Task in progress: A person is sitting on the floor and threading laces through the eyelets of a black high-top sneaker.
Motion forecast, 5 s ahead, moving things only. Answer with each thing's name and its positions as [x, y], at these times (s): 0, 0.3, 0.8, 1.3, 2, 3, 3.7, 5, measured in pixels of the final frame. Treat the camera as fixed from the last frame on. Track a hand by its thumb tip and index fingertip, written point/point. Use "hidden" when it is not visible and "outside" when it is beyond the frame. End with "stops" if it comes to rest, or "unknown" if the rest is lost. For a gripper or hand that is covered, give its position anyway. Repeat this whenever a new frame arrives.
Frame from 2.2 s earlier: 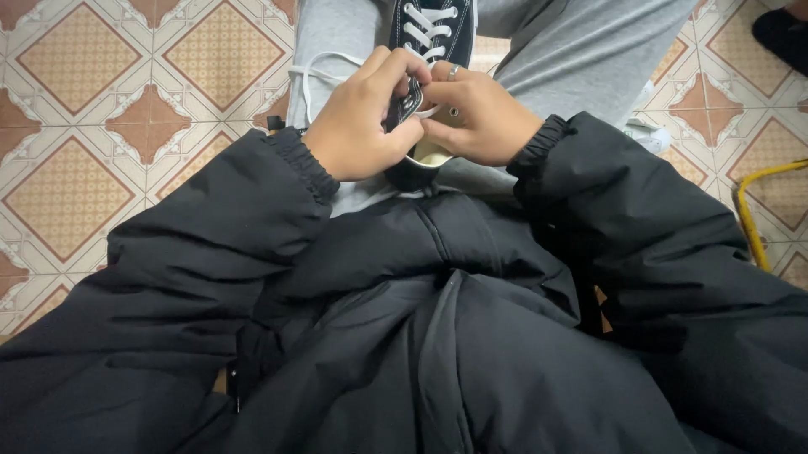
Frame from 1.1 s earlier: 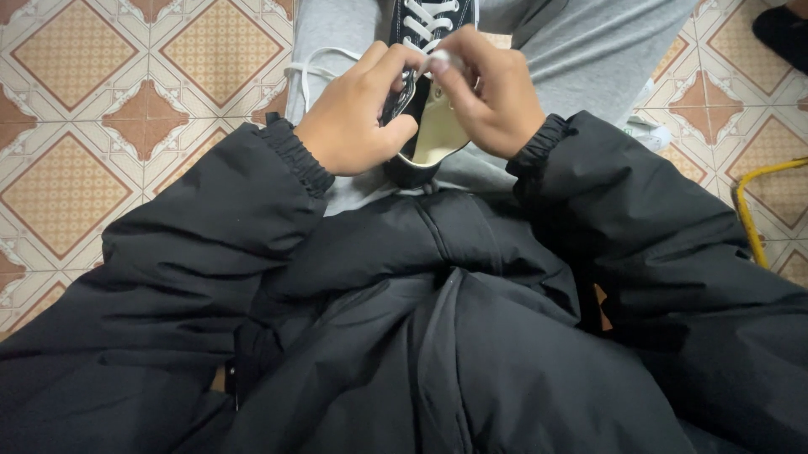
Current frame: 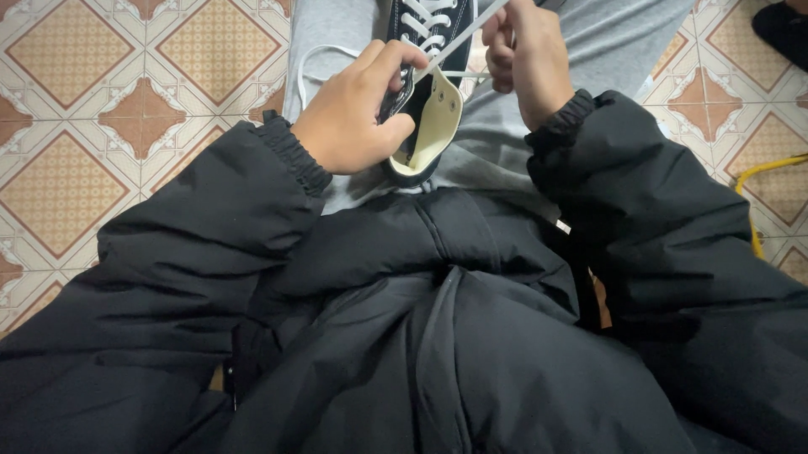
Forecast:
white shoelace: [448, 45] [449, 47] [453, 51] [453, 56] [453, 59] [448, 60] [416, 38] [410, 52]
left hand: [392, 119]/[422, 68] [389, 122]/[421, 73] [392, 122]/[419, 72] [393, 122]/[418, 75] [394, 122]/[415, 65] [385, 104]/[394, 60] [399, 113]/[407, 50] [395, 75]/[400, 64]
right hand: outside/[490, 48] [479, 28]/[488, 42] outside/[530, 33] outside/[456, 52] [579, 14]/outside outside [427, 110]/[410, 95] [444, 119]/[421, 104]

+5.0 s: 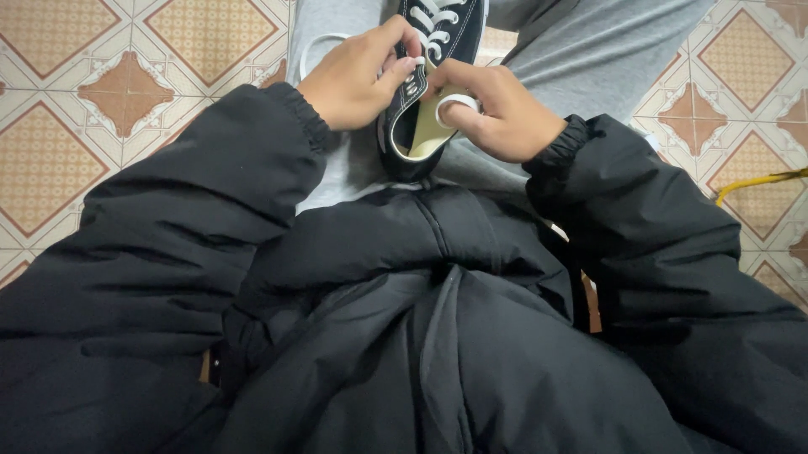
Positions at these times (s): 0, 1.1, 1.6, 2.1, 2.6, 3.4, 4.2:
white shoelace: [424, 45] [418, 47] [408, 46] [406, 43] stops
left hand: [407, 67]/[412, 57] [394, 63]/[403, 46] [378, 62]/[392, 34] [387, 53]/[396, 29] [386, 43]/[399, 23] [395, 51]/[391, 44] [395, 43]/[394, 45]

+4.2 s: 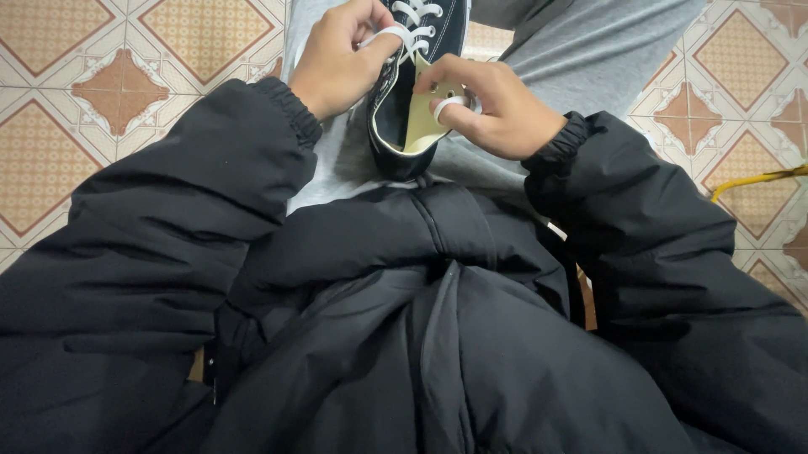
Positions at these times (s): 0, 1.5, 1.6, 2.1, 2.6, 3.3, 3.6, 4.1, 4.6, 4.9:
black high-top sneaker: [415, 76] [415, 77] [415, 77] [416, 77] [416, 75] [416, 75] [416, 76] [410, 82] [403, 94] [402, 99]
white shoelace: [401, 34] [400, 30] [398, 33] [399, 39] [399, 37] [402, 36] [401, 35] [390, 31] [380, 38] [385, 66]
left hand: [391, 40]/[390, 42] [386, 32]/[382, 43] [381, 37]/[376, 42] [389, 50]/[369, 51] [392, 44]/[378, 48] [391, 43]/[389, 53] [387, 31]/[387, 43] [380, 35]/[365, 33] [362, 38]/[354, 44] [405, 90]/[380, 92]
right hand: [449, 111]/[426, 92] [445, 117]/[429, 27] [444, 118]/[426, 35] [445, 131]/[419, 41] [443, 133]/[424, 37] [454, 117]/[436, 87] [461, 115]/[451, 104] [471, 115]/[457, 112] [477, 116]/[472, 119] [473, 136]/[474, 136]

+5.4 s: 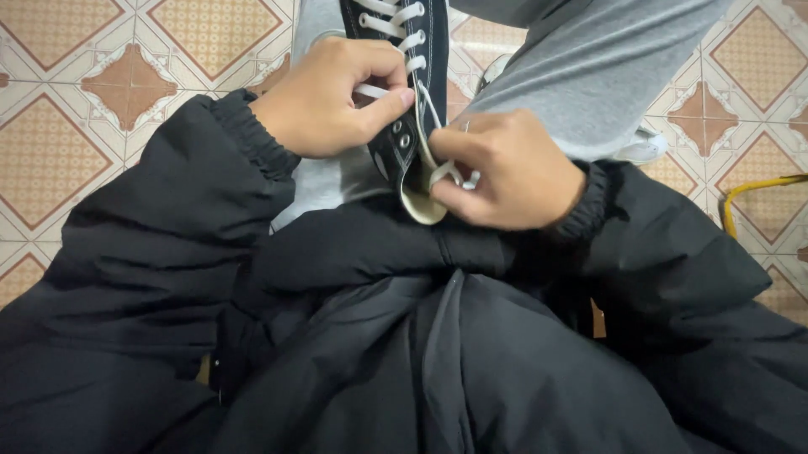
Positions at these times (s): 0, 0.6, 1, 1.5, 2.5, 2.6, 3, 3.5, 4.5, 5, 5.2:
black high-top sneaker: [407, 95] [408, 94] [407, 88] [410, 86] [411, 84] [409, 85] [413, 86] [440, 63] [440, 72] stops
white shoelace: [396, 61] [396, 49] [367, 51] [390, 36] [368, 49] [366, 50] [395, 41] [421, 22] [433, 35] [430, 37] [416, 33]
left hand: [399, 99]/[385, 106] [384, 58]/[384, 72] [342, 8]/[357, 23] [384, 52]/[372, 72] unknown
right hand: [446, 176]/[459, 168] [443, 119]/[446, 118] [449, 105]/[449, 112] [453, 105]/[462, 118] [457, 102]/[470, 120] [456, 102]/[470, 121] [456, 102]/[472, 123] [451, 101]/[446, 95] [442, 129]/[453, 144] stops

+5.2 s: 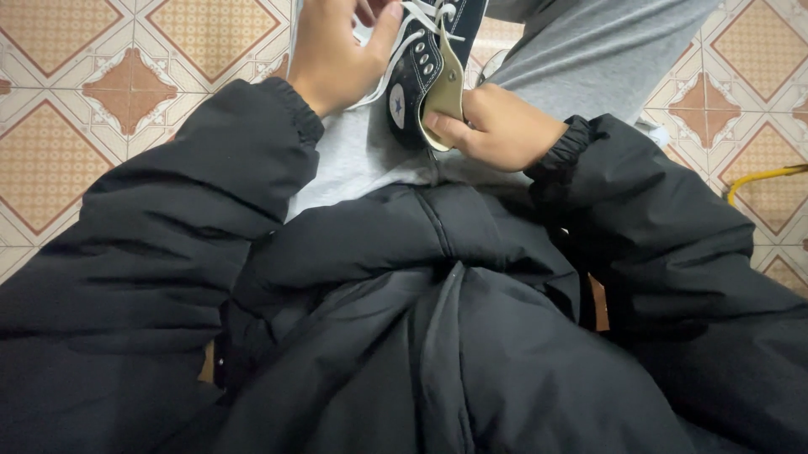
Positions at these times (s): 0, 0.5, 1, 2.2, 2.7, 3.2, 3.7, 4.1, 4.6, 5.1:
white shoelace: [410, 25] [404, 32] [403, 34] [412, 22] [426, 13] [428, 11] [428, 13] stops
left hand: [394, 8]/[386, 6] outside/[358, 9] outside [396, 85]/[411, 21] [395, 67]/[418, 47] [399, 73]/[421, 41] [392, 91]/[413, 51] [389, 90]/[418, 56] [383, 78]/[412, 56] [400, 80]/[422, 52]

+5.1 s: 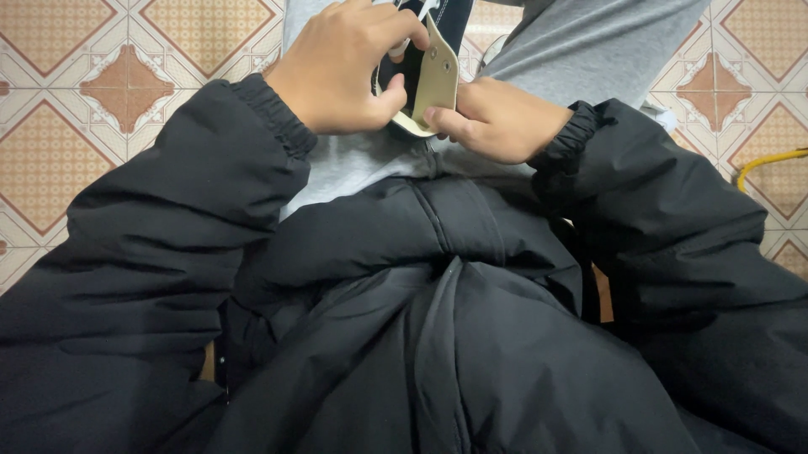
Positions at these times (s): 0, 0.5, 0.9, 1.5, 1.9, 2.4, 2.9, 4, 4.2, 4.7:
left hand: [394, 76]/[415, 47] [402, 77]/[420, 50] [403, 77]/[419, 53] [406, 78]/[416, 53] [405, 79]/[415, 53] [405, 78]/[415, 52] [404, 78]/[414, 52] [406, 82]/[419, 58] stops

